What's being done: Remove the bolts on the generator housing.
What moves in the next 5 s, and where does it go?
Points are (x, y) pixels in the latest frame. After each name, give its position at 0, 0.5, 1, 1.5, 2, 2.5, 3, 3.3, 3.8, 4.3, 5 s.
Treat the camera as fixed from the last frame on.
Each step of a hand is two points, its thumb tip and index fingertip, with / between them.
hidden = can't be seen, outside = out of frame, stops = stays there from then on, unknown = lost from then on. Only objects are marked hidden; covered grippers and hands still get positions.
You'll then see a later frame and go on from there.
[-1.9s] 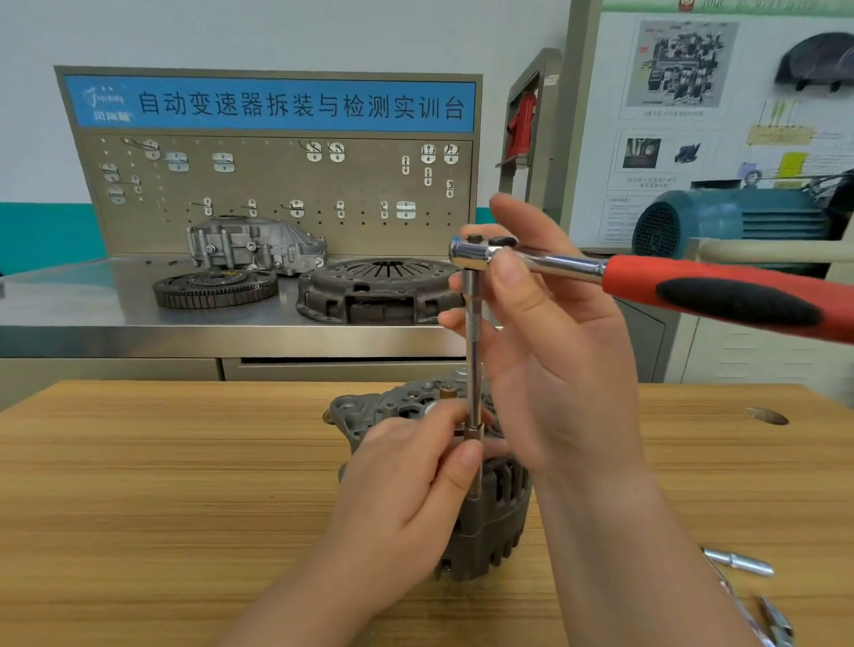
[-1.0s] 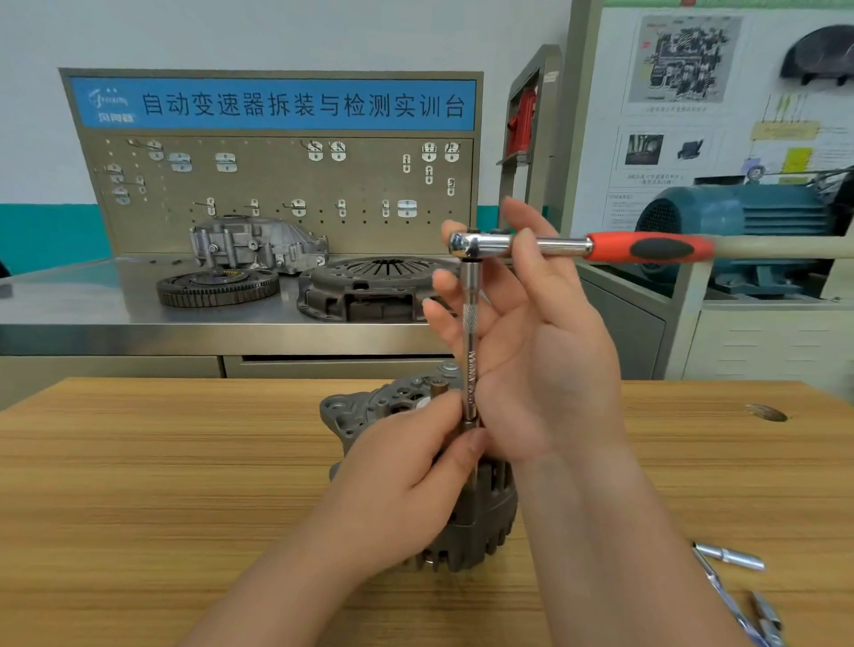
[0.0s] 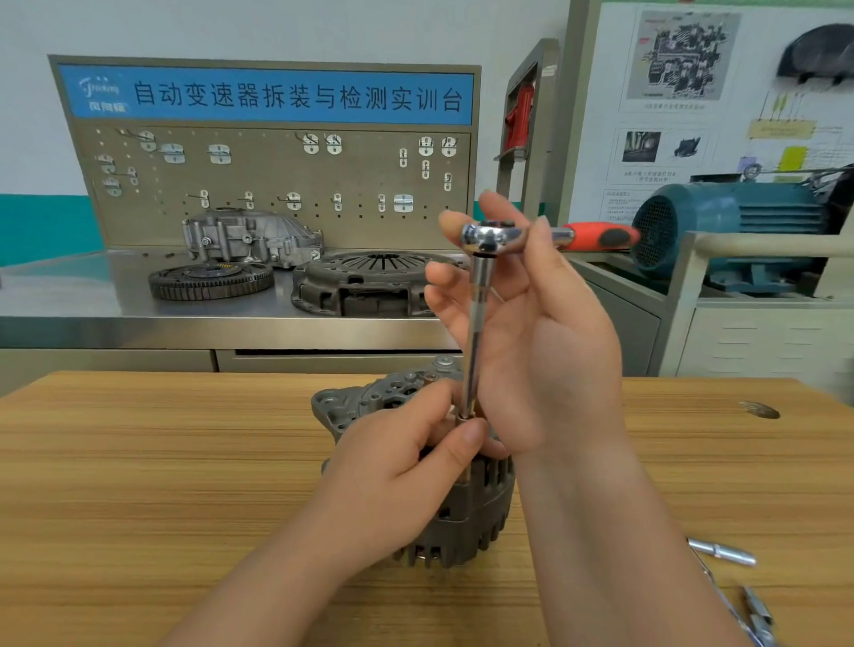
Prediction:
red-handled ratchet wrench with extension and socket: (556, 236) (560, 236) (554, 234) (556, 233) (532, 233) (567, 237) (562, 232) (582, 248) (580, 246) (568, 252) (570, 236)
left hand: (488, 420)/(502, 426) (492, 421)/(497, 427) (482, 419)/(493, 448) (487, 416)/(498, 418) (487, 419)/(499, 411) (484, 411)/(499, 414) (487, 408)/(503, 414) (484, 412)/(503, 444) (485, 413)/(500, 430) (490, 421)/(505, 434) (487, 417)/(505, 426)
right hand: (520, 225)/(473, 198) (512, 225)/(466, 198) (520, 223)/(463, 200) (521, 223)/(467, 192) (533, 225)/(466, 198) (533, 223)/(477, 192) (523, 221)/(463, 202) (498, 238)/(489, 198) (493, 231)/(482, 193) (484, 232)/(478, 188) (513, 217)/(467, 185)

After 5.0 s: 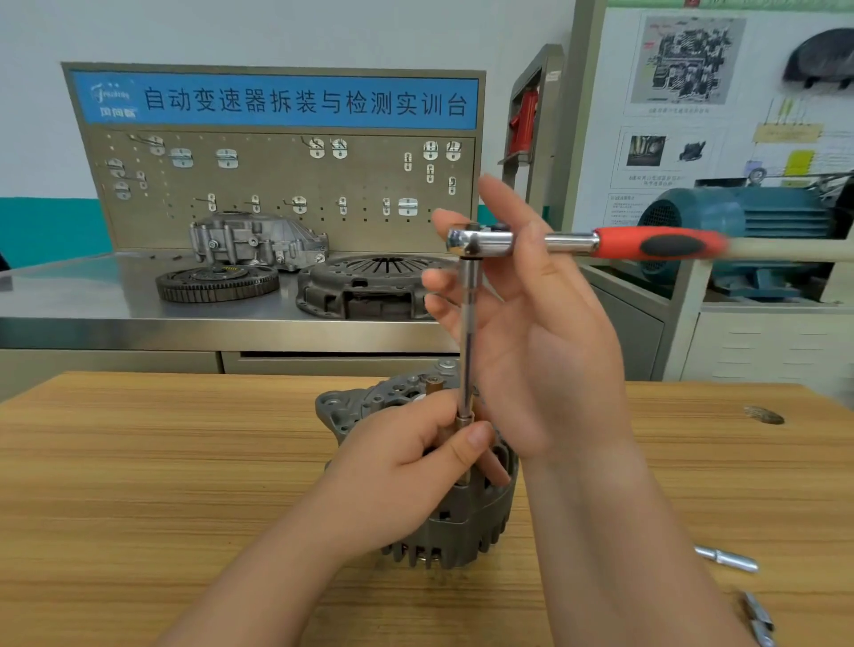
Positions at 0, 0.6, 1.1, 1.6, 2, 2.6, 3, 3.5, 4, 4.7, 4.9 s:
left hand: (487, 420)/(505, 429) (484, 421)/(503, 428) (489, 419)/(509, 426) (483, 415)/(509, 431) (484, 409)/(509, 434) (479, 411)/(503, 428) (482, 409)/(498, 423) (484, 410)/(502, 430) (482, 414)/(494, 442) (480, 413)/(506, 438) (479, 416)/(498, 446)
right hand: (512, 224)/(468, 193) (526, 227)/(469, 199) (522, 224)/(467, 193) (523, 230)/(470, 197) (495, 234)/(471, 178) (516, 220)/(476, 184) (477, 239)/(461, 183) (484, 239)/(472, 187) (499, 232)/(480, 185) (500, 227)/(458, 192) (518, 219)/(476, 186)

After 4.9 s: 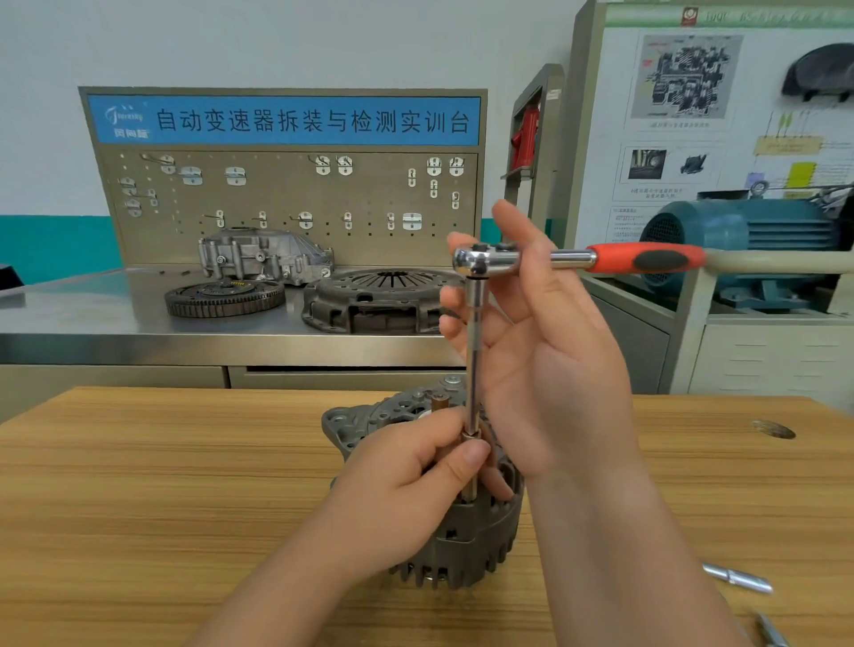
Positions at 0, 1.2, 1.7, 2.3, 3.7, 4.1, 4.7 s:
left hand: (485, 435)/(504, 465) (492, 442)/(502, 453) (494, 444)/(498, 453) (496, 445)/(500, 435) (489, 437)/(504, 444) (492, 436)/(508, 440) (490, 432)/(501, 444)
right hand: (521, 243)/(479, 211) (494, 255)/(485, 233) (501, 248)/(490, 226) (494, 253)/(486, 217) (536, 243)/(501, 225) (533, 239)/(488, 216) (541, 247)/(488, 220)

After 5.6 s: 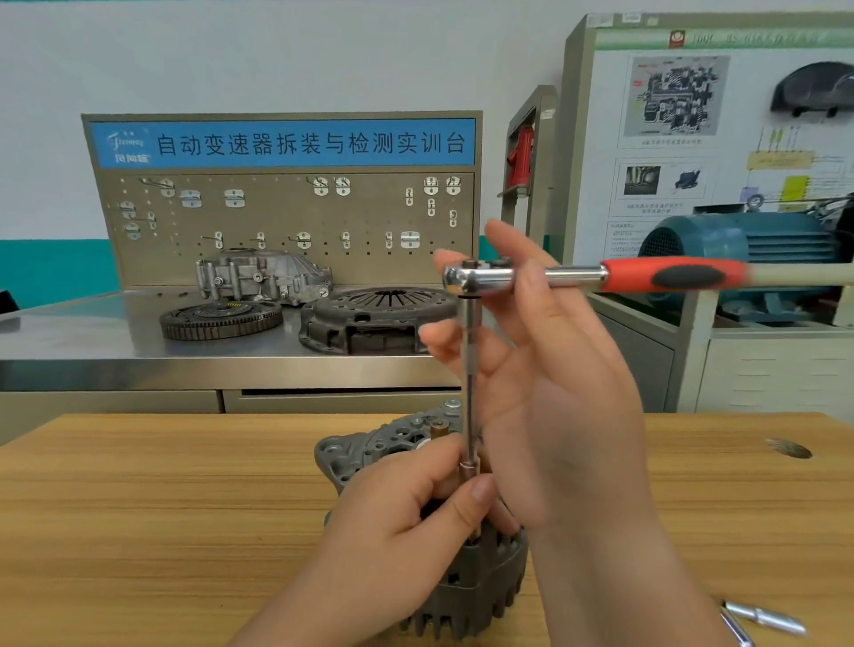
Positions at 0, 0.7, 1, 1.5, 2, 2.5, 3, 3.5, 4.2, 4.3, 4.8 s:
red-handled ratchet wrench with extension and socket: (574, 276) (573, 277) (576, 280) (572, 282) (576, 285) (575, 285) (583, 285) (590, 282) (582, 279) (567, 270) (588, 278)
left hand: (497, 473)/(511, 469) (495, 480)/(520, 481) (496, 489)/(513, 476) (492, 486)/(503, 469) (501, 483)/(501, 482) (501, 488)/(502, 477) (501, 480)/(489, 479) (497, 486)/(497, 473) (499, 484)/(505, 469) (499, 471)/(509, 473) (507, 475)/(515, 469)
right hand: (515, 269)/(471, 231) (537, 268)/(489, 235) (497, 276)/(471, 234) (487, 281)/(469, 250) (493, 281)/(473, 239) (491, 284)/(475, 232) (494, 281)/(478, 224) (500, 279)/(480, 227) (496, 275)/(463, 232) (522, 255)/(472, 227) (517, 270)/(479, 238)

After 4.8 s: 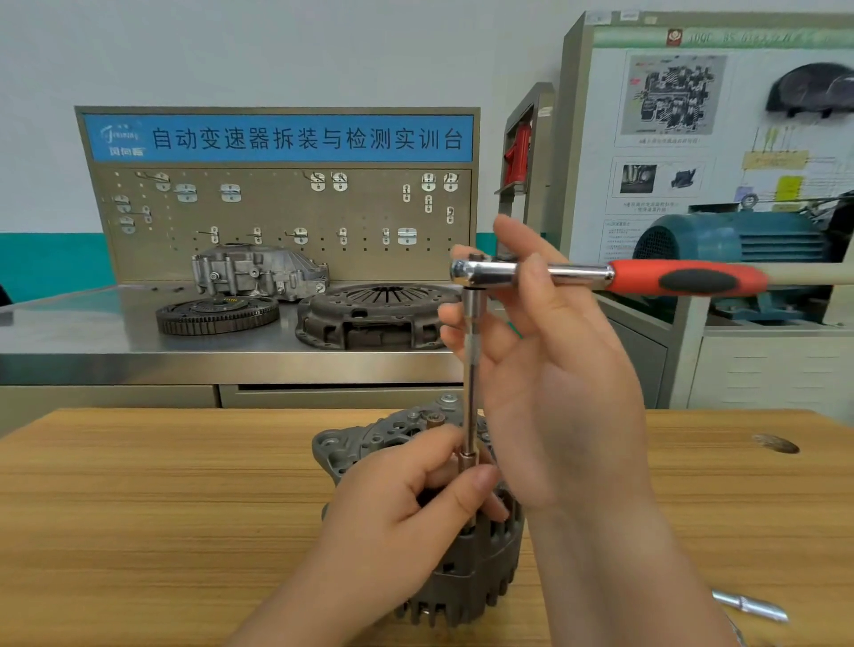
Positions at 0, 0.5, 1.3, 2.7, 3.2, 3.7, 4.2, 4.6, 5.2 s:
red-handled ratchet wrench with extension and socket: (580, 275) (575, 275) (575, 273) (568, 277) (562, 277) (573, 272) (572, 274) (570, 284) (578, 280)
left hand: (501, 465)/(509, 460) (495, 469)/(503, 462) (492, 468)/(495, 479) (489, 464)/(492, 466) (491, 463)/(498, 455) (485, 458)/(492, 470) (485, 459)/(501, 451) (494, 476)/(501, 456) (489, 466)/(500, 461)
right hand: (512, 267)/(476, 235) (505, 265)/(475, 224) (523, 267)/(480, 230) (484, 275)/(461, 234) (483, 277)/(460, 236) (488, 281)/(466, 236) (511, 259)/(485, 228) (491, 275)/(473, 239) (498, 267)/(465, 219)

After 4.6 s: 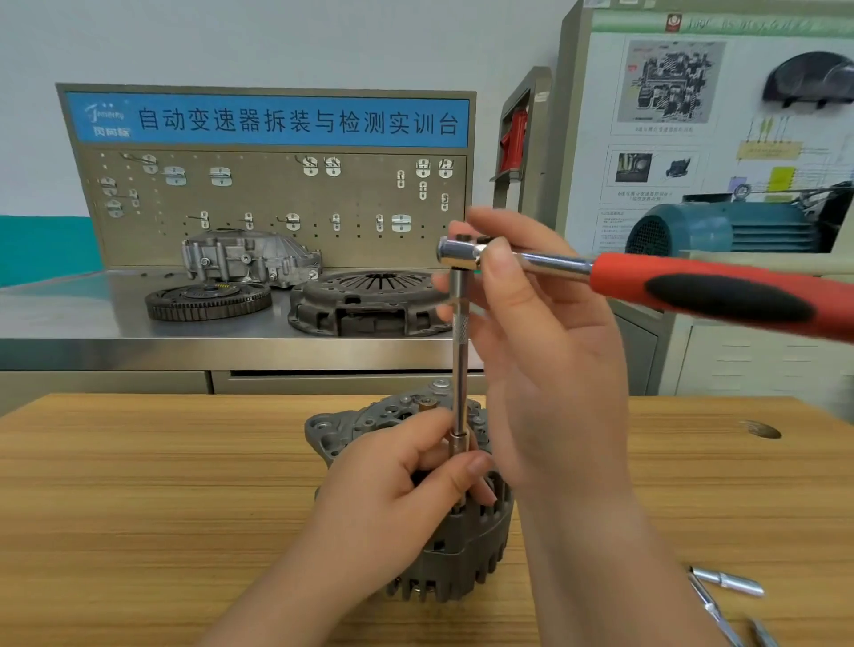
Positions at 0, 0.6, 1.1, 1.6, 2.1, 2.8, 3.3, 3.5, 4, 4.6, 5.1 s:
red-handled ratchet wrench with extension and socket: (562, 267) (569, 263) (573, 265) (561, 266) (561, 266) (564, 253) (571, 258) (570, 255) (563, 253) (570, 251) (564, 260)
left hand: (484, 457)/(492, 439) (479, 447)/(490, 443) (486, 458)/(480, 462) (484, 450)/(487, 443) (481, 450)/(488, 448) (486, 449)/(499, 434) (480, 448)/(495, 441) (484, 457)/(502, 430) (478, 450)/(488, 448) (482, 456)/(496, 436) (493, 457)/(477, 441)
right hand: (483, 257)/(465, 219) (490, 248)/(457, 199) (492, 252)/(462, 204) (476, 251)/(448, 196) (474, 254)/(449, 194) (536, 234)/(459, 210) (539, 231)/(466, 208) (506, 229)/(463, 205) (506, 229)/(464, 205) (549, 243)/(456, 231) (490, 237)/(456, 197)

